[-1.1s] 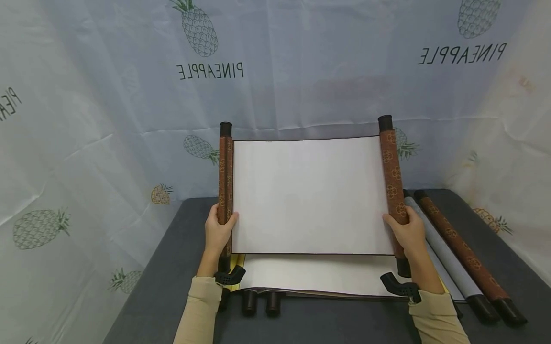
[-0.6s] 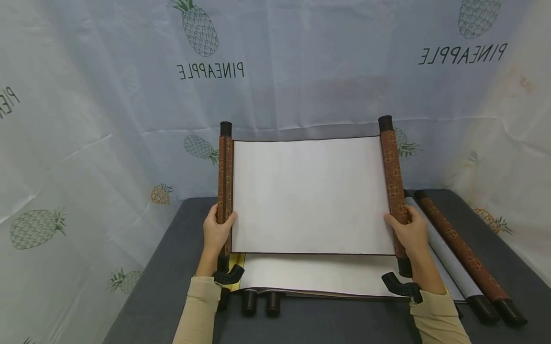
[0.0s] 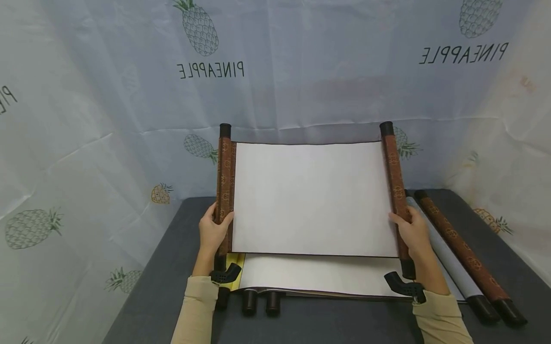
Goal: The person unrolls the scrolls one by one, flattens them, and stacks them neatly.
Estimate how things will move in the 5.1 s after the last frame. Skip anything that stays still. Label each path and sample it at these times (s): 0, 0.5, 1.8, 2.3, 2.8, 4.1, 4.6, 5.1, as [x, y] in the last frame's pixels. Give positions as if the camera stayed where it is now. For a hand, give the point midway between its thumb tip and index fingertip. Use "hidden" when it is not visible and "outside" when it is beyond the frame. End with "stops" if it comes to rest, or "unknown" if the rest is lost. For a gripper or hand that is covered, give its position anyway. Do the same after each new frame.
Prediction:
brown patterned scroll with white paper: [312, 198] [314, 198] [310, 199] [308, 200] [307, 200] [302, 205] [302, 217] [302, 231]
left hand: [222, 209] [218, 207] [213, 205] [210, 206] [209, 205] [203, 203] [206, 216] [206, 229]
right hand: [405, 209] [404, 212] [403, 211] [406, 209] [406, 211] [406, 211] [403, 218] [401, 230]

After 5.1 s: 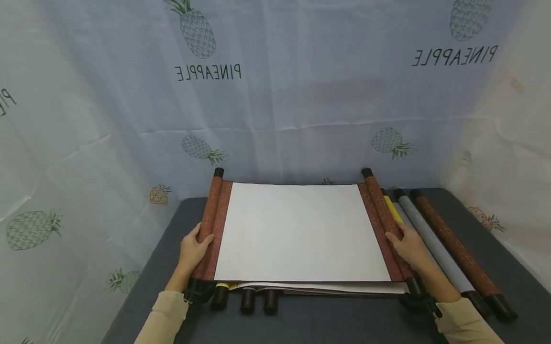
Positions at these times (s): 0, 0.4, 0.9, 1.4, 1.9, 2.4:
brown patterned scroll with white paper: [299, 231] [298, 238] [298, 241] stops
left hand: [203, 230] [203, 235] [206, 240] [207, 242] stops
right hand: [396, 229] [394, 236] [393, 240] [392, 242] stops

